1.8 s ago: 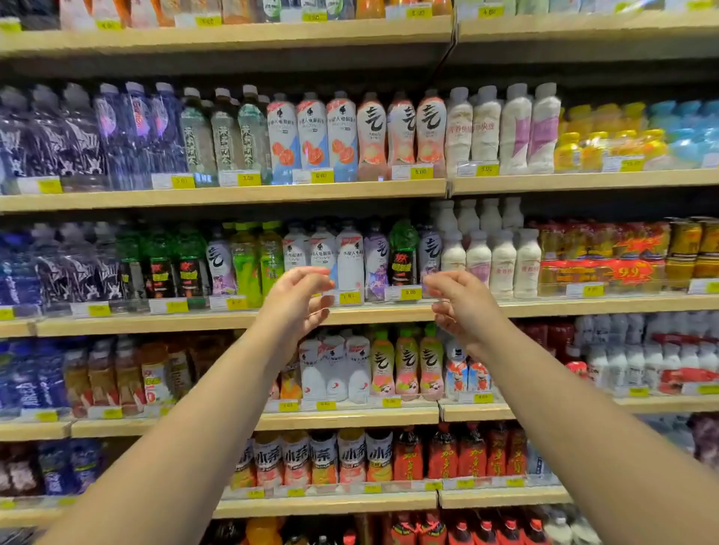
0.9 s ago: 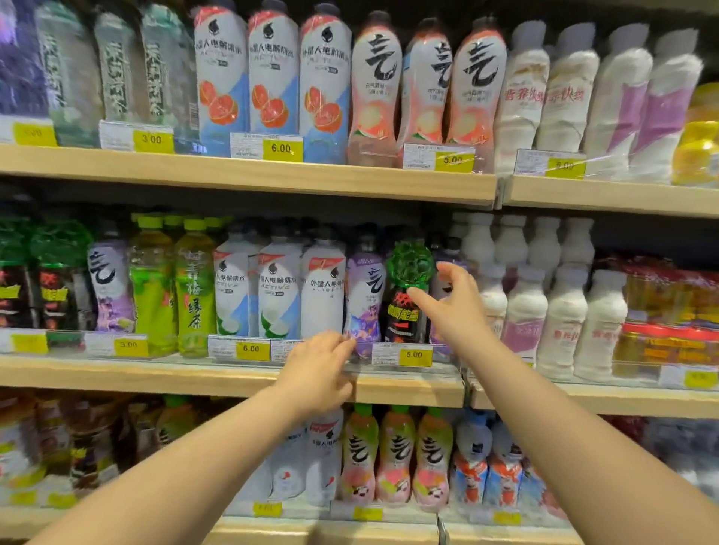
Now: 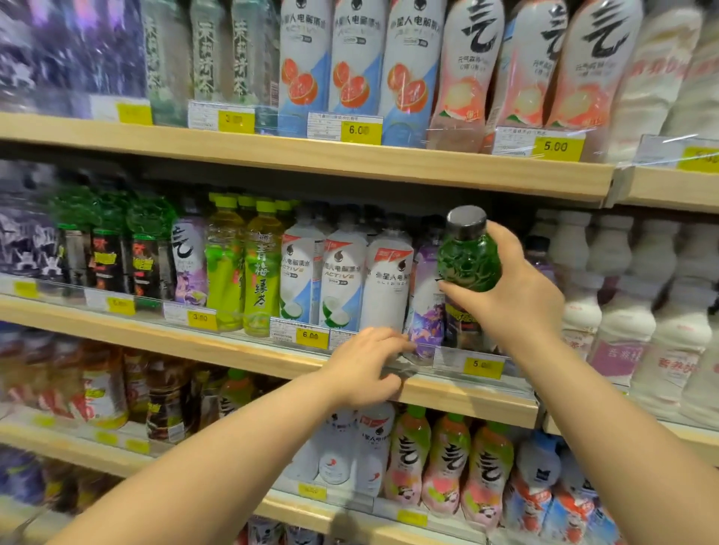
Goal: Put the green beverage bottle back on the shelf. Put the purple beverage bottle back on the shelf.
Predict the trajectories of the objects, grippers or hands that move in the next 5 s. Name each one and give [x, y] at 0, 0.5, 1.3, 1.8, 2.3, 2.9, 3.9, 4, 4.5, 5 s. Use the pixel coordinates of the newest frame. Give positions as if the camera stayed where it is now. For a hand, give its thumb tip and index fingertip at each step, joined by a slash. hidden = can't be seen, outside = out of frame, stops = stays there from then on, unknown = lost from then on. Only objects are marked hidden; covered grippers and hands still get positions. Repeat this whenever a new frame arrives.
green energy drink bottle with black label: [467, 281] [322, 277] [110, 233] [118, 220] [156, 249] stops
purple grape sparkling water bottle: [190, 256] [190, 256] [190, 256] [190, 256] [190, 256] [190, 256] [244, 253] [291, 267] [474, 300] [473, 294]
left hand: [397, 373]/[414, 340] [233, 326]/[238, 303] [92, 301]/[107, 294] [94, 296]/[108, 291] [105, 293]/[119, 291] [141, 306]/[159, 301] [213, 334]/[221, 338] [247, 344]/[260, 348] [379, 389]/[393, 381] [386, 377]/[396, 375]
right hand: [440, 282]/[482, 224] [287, 265]/[332, 203] [65, 211]/[127, 171] [76, 213]/[125, 173] [118, 228]/[166, 207] [180, 220]/[198, 187] [210, 225]/[247, 162] [256, 244]/[292, 179] [451, 274]/[493, 214] [454, 275]/[482, 237]

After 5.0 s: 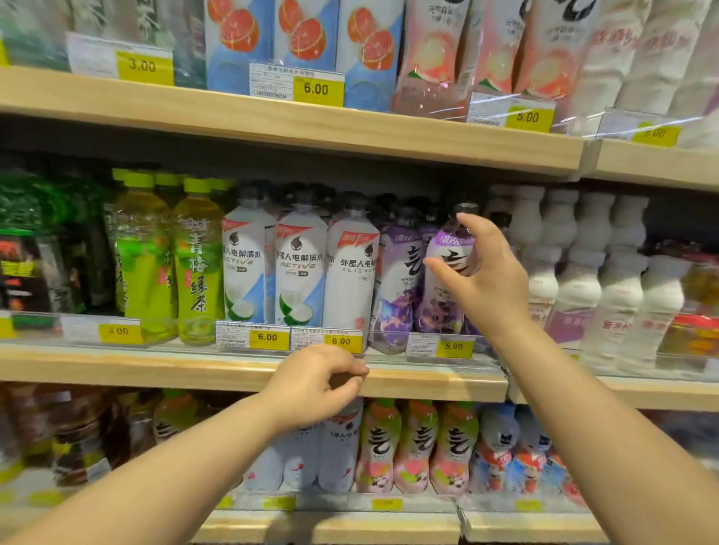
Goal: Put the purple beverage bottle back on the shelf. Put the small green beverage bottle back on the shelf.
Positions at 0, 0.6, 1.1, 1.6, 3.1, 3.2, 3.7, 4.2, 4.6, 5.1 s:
small green and pink bottle with green cap: [176, 416] [176, 416] [176, 416] [176, 416] [133, 449] [121, 442] [131, 455] [305, 482] [429, 481] [435, 444]
left hand: [361, 373]/[370, 368] [359, 385]/[369, 365] [136, 420]/[140, 355] [53, 441]/[54, 354] [142, 466]/[132, 422] [126, 465]/[120, 416] [123, 458]/[121, 390] [274, 473]/[281, 397] [305, 439]/[311, 369] [308, 423]/[307, 367]
right hand: [429, 257]/[456, 214] [417, 274]/[433, 242] [240, 401]/[244, 350] [140, 421]/[149, 355] [199, 427]/[144, 364] [195, 429]/[144, 364] [94, 525]/[170, 448] [266, 516]/[307, 502] [399, 509]/[428, 491] [414, 464]/[436, 461]

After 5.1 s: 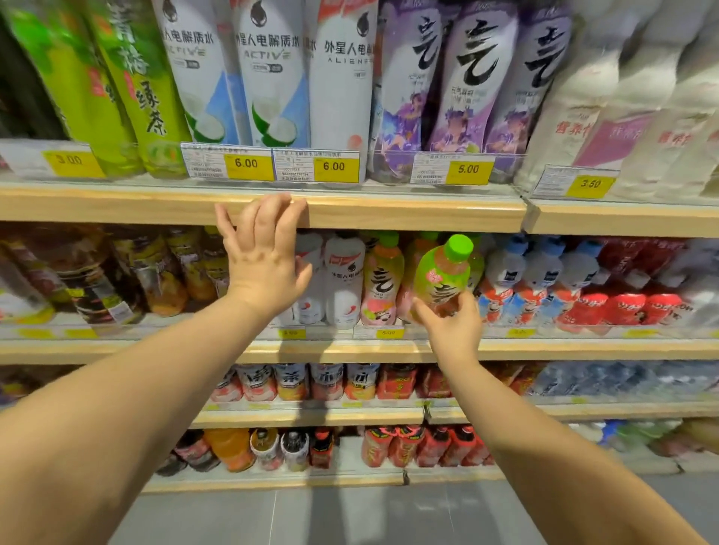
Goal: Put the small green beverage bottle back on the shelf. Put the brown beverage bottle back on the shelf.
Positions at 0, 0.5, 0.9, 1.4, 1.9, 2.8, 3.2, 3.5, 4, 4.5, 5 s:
small green and pink bottle with green cap: [438, 281] [423, 276] [422, 279] [424, 283] [424, 283] [424, 283] [424, 283] [424, 283] [424, 283] [424, 283] hidden
brown drink bottle with black cap and label: [90, 275] [90, 275] [90, 275] [90, 275] [90, 274] [89, 270] [76, 268] [51, 272] outside outside [55, 402]
left hand: [306, 261]/[297, 200] [304, 256]/[298, 199] [303, 257]/[299, 202] [305, 271]/[296, 198] [95, 271]/[55, 191] [89, 259]/[71, 270] [80, 261]/[47, 277] [63, 276]/[11, 255] outside outside [66, 419]/[30, 380]
right hand: [415, 298]/[438, 296] [407, 290]/[442, 277] [408, 296]/[436, 290] [391, 287]/[400, 270] [158, 266]/[153, 219] [152, 245]/[124, 186] [133, 237]/[113, 185] [119, 242]/[120, 189] [133, 246]/[94, 185] [124, 373]/[104, 328] [156, 380]/[137, 341]

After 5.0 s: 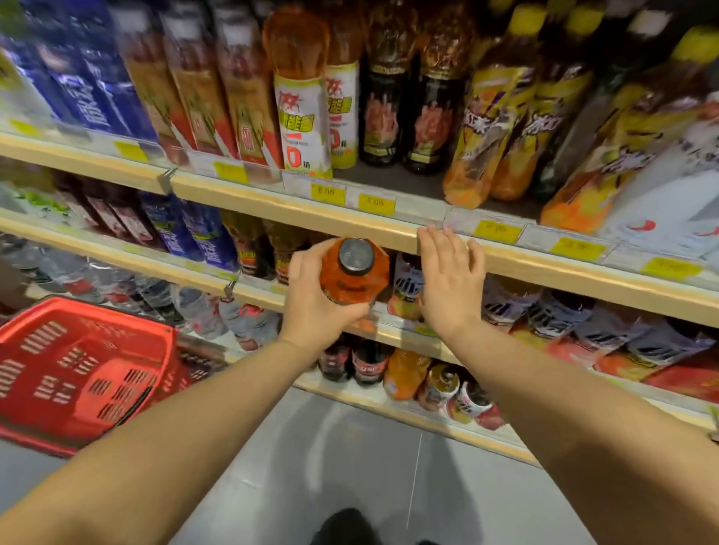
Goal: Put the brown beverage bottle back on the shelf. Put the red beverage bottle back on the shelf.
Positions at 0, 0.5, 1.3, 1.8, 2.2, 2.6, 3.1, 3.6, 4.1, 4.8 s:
brown drink bottle with black cap and label: [355, 279] [370, 294] [373, 268] [373, 262] [371, 278] [371, 278] [371, 278] [371, 278] [371, 278] hidden
red herbal tea bottle with red cap: [493, 417] [493, 417] [493, 417] [493, 417] [493, 417] [493, 417] [493, 417] [493, 417] [501, 408] [561, 426]
left hand: [371, 302]/[342, 244] [377, 310]/[354, 267] [386, 264]/[354, 251] [377, 284]/[351, 259] [411, 329]/[409, 308] [469, 371]/[481, 351] [515, 398]/[530, 368] [514, 393]/[521, 369] [508, 387]/[522, 368] [510, 396]/[519, 365]
right hand: [434, 284]/[430, 230] [423, 266]/[429, 223] [421, 264]/[425, 227] [436, 282]/[423, 245] [447, 321]/[432, 287] [521, 399]/[533, 365] [562, 427]/[579, 391] [524, 424]/[533, 396] [501, 419]/[513, 407] [558, 440]/[577, 409]

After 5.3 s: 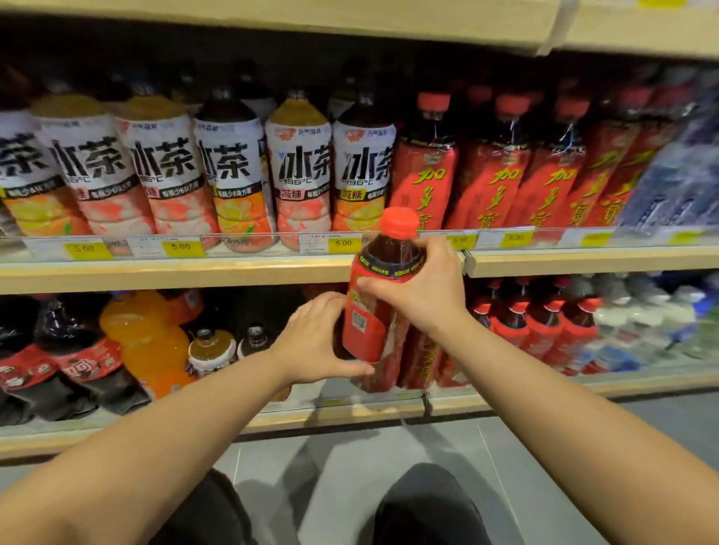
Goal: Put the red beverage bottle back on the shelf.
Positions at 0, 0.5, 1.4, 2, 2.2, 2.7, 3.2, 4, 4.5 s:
red herbal tea bottle with red cap: [380, 294] [407, 235] [451, 143] [441, 165] [442, 148] [436, 155] [433, 153] stops
left hand: [379, 365]/[360, 300] [420, 306]/[395, 259] [366, 290]/[369, 252] [373, 297]/[370, 248] [375, 297]/[370, 248] [377, 297]/[372, 250] [375, 297]/[372, 251] [381, 309]/[369, 259] [383, 312]/[367, 261]
right hand: [357, 281]/[408, 249] [390, 243]/[420, 224] [413, 161]/[472, 141] [403, 192]/[465, 156] [406, 165]/[470, 147] [405, 169]/[464, 151] [402, 162]/[472, 148] [404, 195]/[471, 153] [406, 188]/[468, 141]

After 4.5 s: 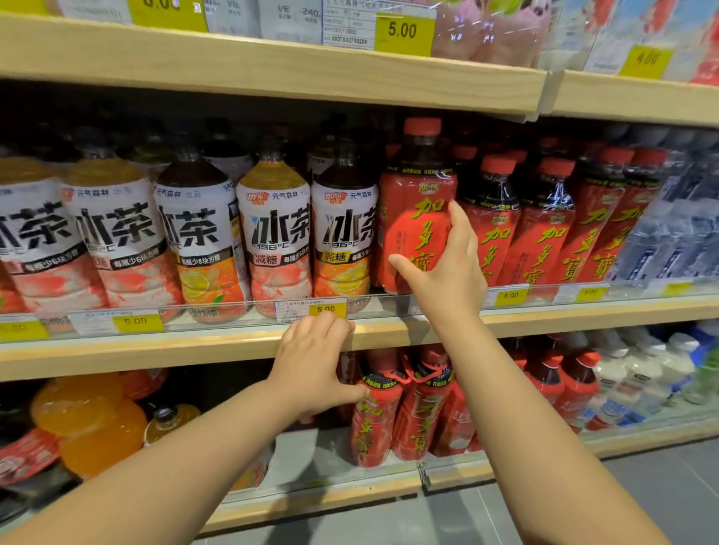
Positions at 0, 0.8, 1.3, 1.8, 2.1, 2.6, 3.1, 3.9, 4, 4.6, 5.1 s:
red herbal tea bottle with red cap: [415, 211] [442, 235] [437, 237] [441, 225] [441, 233] [425, 218] [422, 215] [428, 221] [426, 219] [424, 217] [500, 204]
left hand: [371, 388]/[352, 327] [363, 389]/[349, 330] [374, 388]/[349, 328] [376, 390]/[350, 332] [376, 390]/[352, 328] [372, 384]/[352, 329] [425, 299]/[394, 240] [415, 318]/[398, 240] [414, 321]/[396, 239] [413, 318]/[395, 243] [445, 309]/[445, 238]
right hand: [392, 250]/[456, 201] [416, 245]/[488, 198] [410, 241]/[492, 218] [417, 217]/[492, 195] [414, 233]/[496, 212] [398, 212]/[467, 188] [419, 228]/[469, 167] [425, 231]/[471, 178] [423, 231]/[470, 176] [392, 218]/[464, 163] [464, 210]/[558, 136]

